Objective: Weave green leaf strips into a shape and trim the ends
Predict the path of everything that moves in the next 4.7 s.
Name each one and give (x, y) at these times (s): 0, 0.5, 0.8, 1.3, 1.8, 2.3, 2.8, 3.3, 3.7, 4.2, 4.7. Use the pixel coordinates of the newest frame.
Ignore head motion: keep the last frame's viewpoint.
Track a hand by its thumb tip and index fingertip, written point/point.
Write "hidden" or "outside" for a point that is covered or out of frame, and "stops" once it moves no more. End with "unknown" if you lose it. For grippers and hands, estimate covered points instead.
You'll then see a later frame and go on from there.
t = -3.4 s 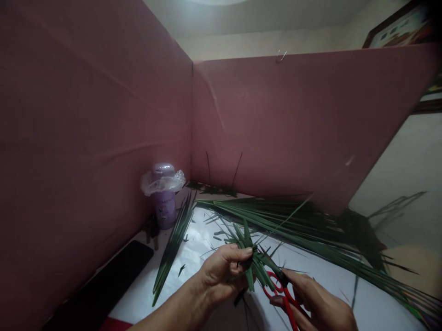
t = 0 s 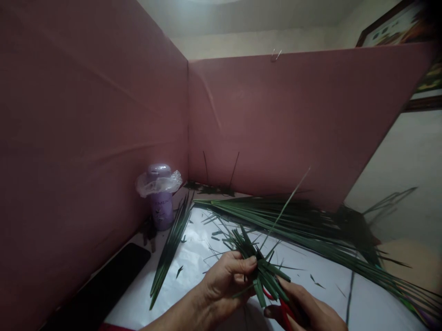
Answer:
woven green leaf figure: (259, 262) (259, 263) (258, 260) (252, 257) (254, 260) (253, 259) (260, 267) (269, 278) (270, 277) (267, 278) (272, 286)
left hand: (257, 263)/(252, 264) (259, 264)/(259, 265) (256, 260)/(253, 260) (254, 253)/(253, 249) (256, 255)/(255, 252) (255, 255)/(253, 254) (265, 264)/(264, 263) (276, 282)/(273, 279) (277, 275)/(275, 277) (273, 273)/(267, 280) (278, 282)/(276, 287)

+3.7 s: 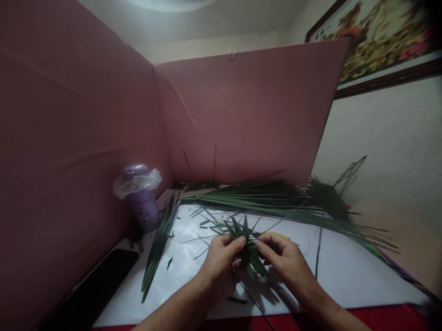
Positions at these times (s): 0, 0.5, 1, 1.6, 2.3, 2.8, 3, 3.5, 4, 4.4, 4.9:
woven green leaf figure: (248, 243) (246, 245) (251, 250) (251, 251) (246, 247) (244, 245) (244, 244) (245, 244) (247, 248) (248, 251) (249, 252)
left hand: (251, 237)/(252, 242) (249, 237)/(246, 246) (253, 244)/(255, 250) (254, 249)/(254, 247) (248, 242)/(240, 246) (247, 239)/(239, 243) (247, 237)/(240, 242) (246, 238)/(244, 241) (250, 243)/(249, 244) (252, 249)/(253, 243) (252, 251)/(254, 244)
right hand: (255, 241)/(258, 250) (254, 243)/(256, 251) (261, 245)/(260, 249) (259, 246)/(260, 252) (263, 245)/(267, 255) (263, 247)/(264, 254) (263, 246)/(262, 250) (259, 248)/(258, 254) (256, 248)/(255, 254) (257, 248)/(258, 256) (254, 248)/(255, 254)

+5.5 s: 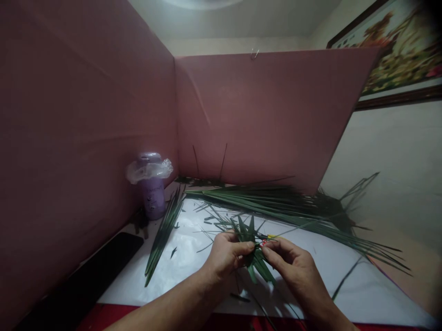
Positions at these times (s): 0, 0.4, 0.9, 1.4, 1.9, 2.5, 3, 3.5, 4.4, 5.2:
woven green leaf figure: (256, 247) (256, 248) (260, 241) (259, 233) (253, 243) (248, 235) (252, 243) (251, 236) (247, 236) (250, 237)
red and yellow handled shears: (271, 238) (271, 238) (271, 238) (271, 238) (271, 238) (271, 238) (271, 238) (272, 236) (286, 254) (275, 232)
left hand: (259, 246)/(257, 241) (261, 248)/(260, 238) (259, 241)/(253, 232) (240, 218)/(258, 229) (252, 238)/(246, 229) (246, 232)/(240, 224) (249, 236)/(259, 230) (250, 226)/(254, 232) (244, 226)/(245, 235) (252, 236)/(251, 246)
right hand: (262, 247)/(263, 254) (261, 246)/(263, 250) (267, 243)/(266, 243) (281, 245)/(268, 242) (275, 271)/(255, 264) (265, 267)/(259, 263) (257, 261)/(252, 262) (281, 244)/(272, 239) (294, 286)/(276, 248) (267, 234)/(266, 228)

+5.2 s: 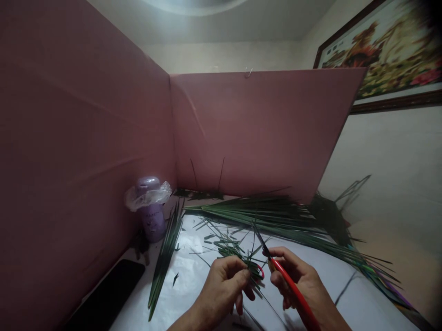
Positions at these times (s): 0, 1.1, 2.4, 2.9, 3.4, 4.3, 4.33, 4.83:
woven green leaf figure: (251, 269) (251, 270) (240, 258) (240, 255) (238, 253) (239, 255) (239, 255) (234, 250)
left hand: (253, 269)/(253, 279) (251, 268)/(251, 280) (226, 241)/(240, 261) (238, 260)/(236, 256) (236, 258)/(232, 254) (238, 260)/(236, 258) (238, 260)/(237, 257) (233, 251)/(232, 255)
right hand: (268, 270)/(266, 255) (265, 262)/(267, 254) (267, 260)/(259, 263) (250, 310)/(250, 327) (250, 298)/(255, 321) (245, 287)/(253, 315) (245, 288)/(252, 315) (247, 277)/(253, 303)

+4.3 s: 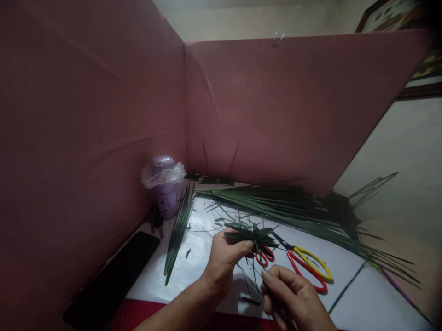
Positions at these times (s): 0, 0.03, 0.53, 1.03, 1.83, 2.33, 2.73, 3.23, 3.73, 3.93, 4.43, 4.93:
woven green leaf figure: (255, 237) (255, 237) (249, 232) (254, 234) (292, 283) (291, 285) (295, 294) (263, 252) (231, 212) (231, 216) (227, 213) (215, 202)
left hand: (254, 242)/(252, 240) (254, 242)/(252, 240) (248, 234)/(247, 237) (253, 240)/(252, 234) (272, 297)/(296, 304) (275, 292)/(286, 299) (272, 286)/(287, 303) (255, 263)/(265, 262) (229, 218)/(223, 214) (232, 221)/(226, 219) (226, 215)/(222, 214) (214, 207)/(209, 207)
right hand: (261, 268)/(266, 293) (261, 268)/(266, 293) (263, 259)/(267, 282) (268, 268)/(269, 275) unknown

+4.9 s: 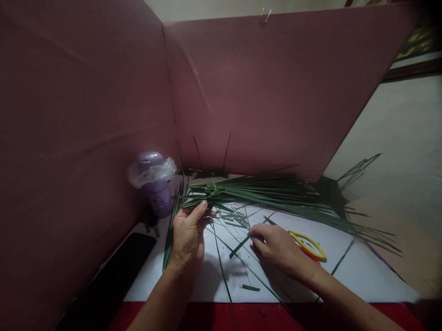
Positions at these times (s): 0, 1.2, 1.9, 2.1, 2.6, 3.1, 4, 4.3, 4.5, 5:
woven green leaf figure: (208, 197) (212, 199) (228, 212) (231, 214) (230, 216) (234, 217) (252, 229) stops
thin green leaf strip: hidden hidden (280, 204) (265, 218) (249, 216) (242, 225) hidden hidden hidden hidden
left hand: (208, 202)/(203, 202) (209, 203)/(203, 201) (226, 214)/(223, 214) (230, 216)/(227, 215) (231, 219)/(228, 217) (234, 221)/(233, 219) (245, 251)/(259, 239) (248, 254)/(261, 241) (248, 255)/(262, 240) (248, 254)/(264, 237)
right hand: (258, 238)/(251, 242) (226, 201)/(227, 198) (270, 207)/(270, 206) (270, 227)/(262, 219) (248, 219)/(249, 215) (241, 226)/(244, 225) (257, 241)/(253, 235) (258, 238)/(251, 235) (258, 239)/(251, 231) (258, 240)/(251, 242)

